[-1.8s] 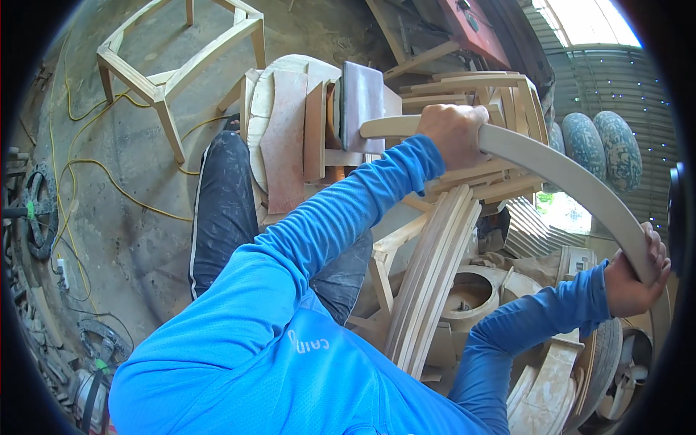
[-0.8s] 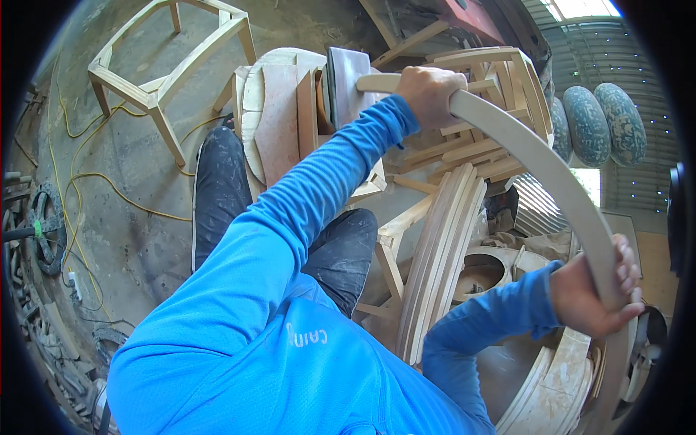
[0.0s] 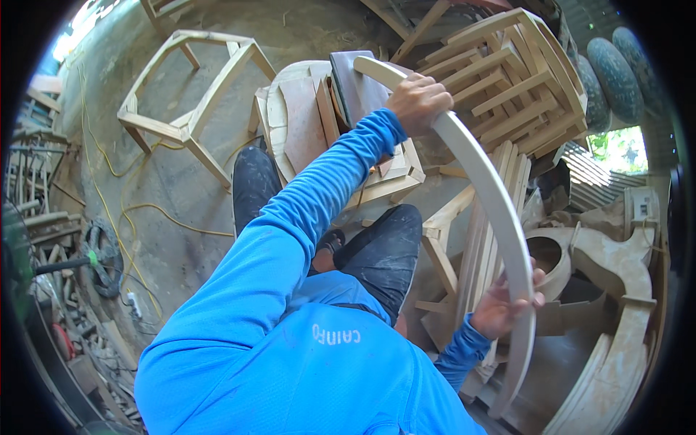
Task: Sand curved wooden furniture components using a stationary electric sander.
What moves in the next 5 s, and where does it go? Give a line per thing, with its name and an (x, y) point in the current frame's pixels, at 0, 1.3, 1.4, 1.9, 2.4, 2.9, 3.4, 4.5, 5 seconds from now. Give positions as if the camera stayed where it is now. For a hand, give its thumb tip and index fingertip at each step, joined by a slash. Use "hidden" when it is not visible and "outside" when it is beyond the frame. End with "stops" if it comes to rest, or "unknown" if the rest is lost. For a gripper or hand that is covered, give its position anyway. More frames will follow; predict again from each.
long curved wooden chair leg: (492, 194) outside (540, 36) (481, 228) (426, 182) (408, 169) (406, 161) (399, 170) (381, 115)
left hand: (448, 119)/(445, 110) (473, 50)/(451, 38) (480, 64)/(461, 49) (459, 175)/(456, 166) (435, 171)/(428, 137) (406, 120)/(396, 92) (399, 114)/(393, 84) (395, 121)/(388, 89) (359, 48)/(352, 31)

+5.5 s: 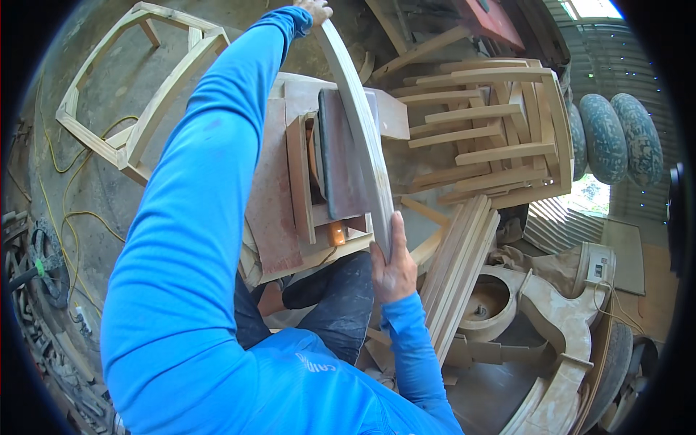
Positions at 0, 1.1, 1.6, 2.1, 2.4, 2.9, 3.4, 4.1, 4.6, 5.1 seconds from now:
long curved wooden chair leg: (350, 92) (402, 208) (362, 97) (408, 289) (416, 273) (390, 138) (418, 269) (412, 212) (396, 195) (444, 303)
left hand: (321, 25)/(321, 22) (377, 98)/(369, 71) (358, 64)/(347, 41) (422, 247)/(421, 210) (428, 207)/(421, 173) (381, 70)/(367, 48) (434, 264)/(426, 233) (414, 210)/(405, 162) (404, 251)/(410, 196) (425, 300)/(438, 293)
right hand: (377, 250)/(401, 217) (416, 334)/(430, 320) (407, 204)/(413, 182) (379, 386)/(394, 376) (386, 377)/(389, 369) (388, 204)/(394, 208) (396, 362)/(392, 359) (403, 279)/(421, 273) (390, 259)/(406, 247) (473, 387)/(491, 387)

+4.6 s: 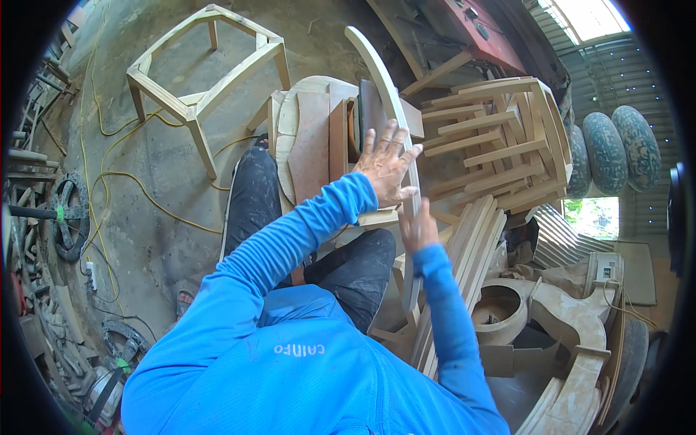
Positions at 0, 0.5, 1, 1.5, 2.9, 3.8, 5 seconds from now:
long curved wooden chair leg: (407, 152) (454, 251) (450, 275) (437, 175) (416, 135) (480, 263) (420, 265)
left hand: (415, 190)/(417, 146) (436, 242)/(447, 234) (458, 260)/(448, 244) (402, 102)/(403, 100) (403, 88)/(398, 81) (492, 283)/(480, 249) (422, 209)/(415, 184)
right hand: (403, 215)/(417, 205) (489, 355)/(508, 355) (522, 367)/(515, 371) (493, 229)/(493, 231) (418, 148)/(427, 143) (499, 399)/(515, 399) (442, 388)/(460, 382)

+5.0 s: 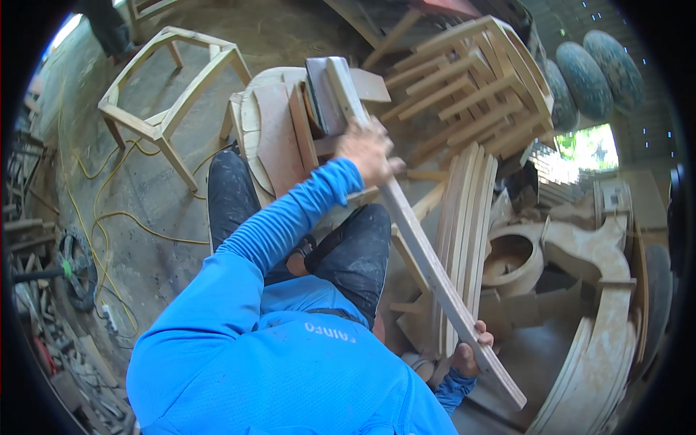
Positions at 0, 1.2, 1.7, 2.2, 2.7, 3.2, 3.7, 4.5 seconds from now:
long curved wooden chair leg: (408, 223) (354, 122) (392, 185) (445, 271) (392, 173) (384, 184) (353, 101) (332, 44)
left hand: (397, 166)/(384, 143) (331, 27)/(329, 5) (359, 100)/(353, 71) (409, 198)/(393, 161) (352, 82)/(346, 57) (370, 128)/(362, 96) (339, 43)/(337, 18) (330, 6)/outside
right hand: (464, 349)/(481, 339) (371, 200)/(387, 193) (431, 293)/(447, 280) (562, 424)/(575, 403) (492, 329)/(498, 322) (457, 347)/(466, 330) (407, 243)/(414, 227) (347, 114)/(359, 99)

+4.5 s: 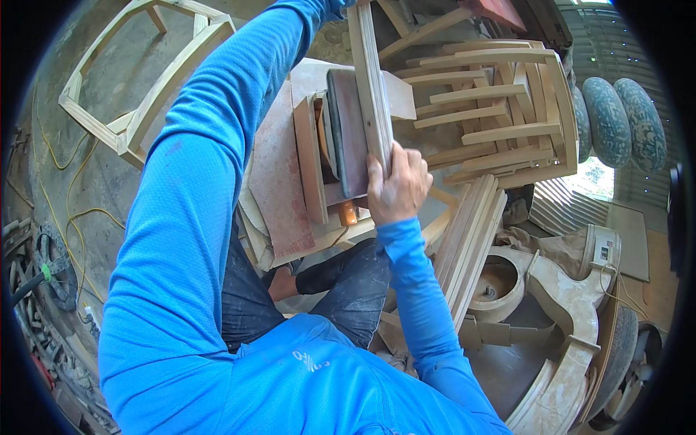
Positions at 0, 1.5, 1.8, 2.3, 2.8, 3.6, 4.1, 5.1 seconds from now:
long curved wooden chair leg: (364, 49) (386, 240) (375, 269) (356, 268) (373, 279) (410, 192) (377, 165) (364, 172)
left hand: outside (406, 241)/(405, 193) (373, 247)/(356, 209) (349, 253)/(351, 244) (374, 305)/(372, 255) (386, 187)/(375, 130) (378, 154)/(367, 109) (360, 146)/(350, 101)
right hand: (369, 161)/(389, 143) (397, 369)/(406, 346) (395, 378)/(399, 354) (402, 377)/(399, 348) (401, 381)/(395, 351) (387, 332)/(411, 312) (370, 314)/(391, 288) (362, 313)/(387, 283)

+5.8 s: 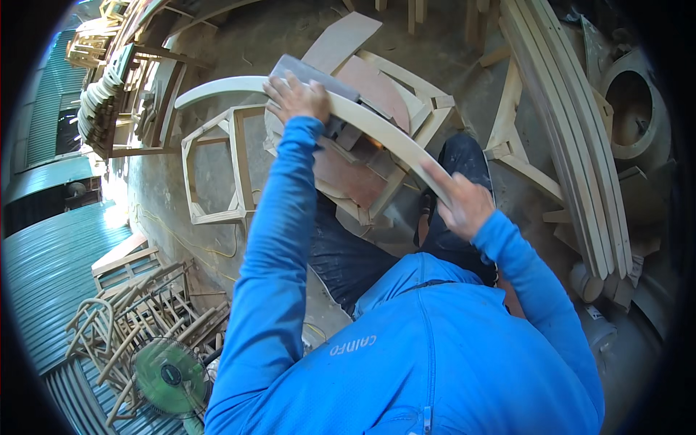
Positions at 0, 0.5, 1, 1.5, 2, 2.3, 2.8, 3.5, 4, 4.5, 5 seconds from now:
long curved wooden chair leg: (337, 105) (357, 115) (358, 118) (353, 118) (361, 122) (318, 86) (314, 89) (322, 110) (311, 85) (354, 107) (277, 86)
left hand: (312, 81)/(284, 71) (329, 88)/(299, 75) (330, 90)/(301, 76) (328, 95)/(302, 80) (337, 94)/(311, 80) (305, 68)/(283, 60) (296, 71)/(275, 63) (304, 88)/(282, 76) (291, 66)/(272, 56) (338, 88)/(312, 71) (262, 67)/(247, 59)
right hand: (446, 201)/(425, 160) (465, 218)/(448, 177) (462, 222)/(446, 180) (458, 223)/(442, 180) (462, 230)/(450, 188) (431, 184)/(413, 140) (422, 181)/(403, 137) (430, 206)/(412, 162) (411, 175)/(392, 130) (458, 214)/(444, 169) (373, 159)/(349, 116)

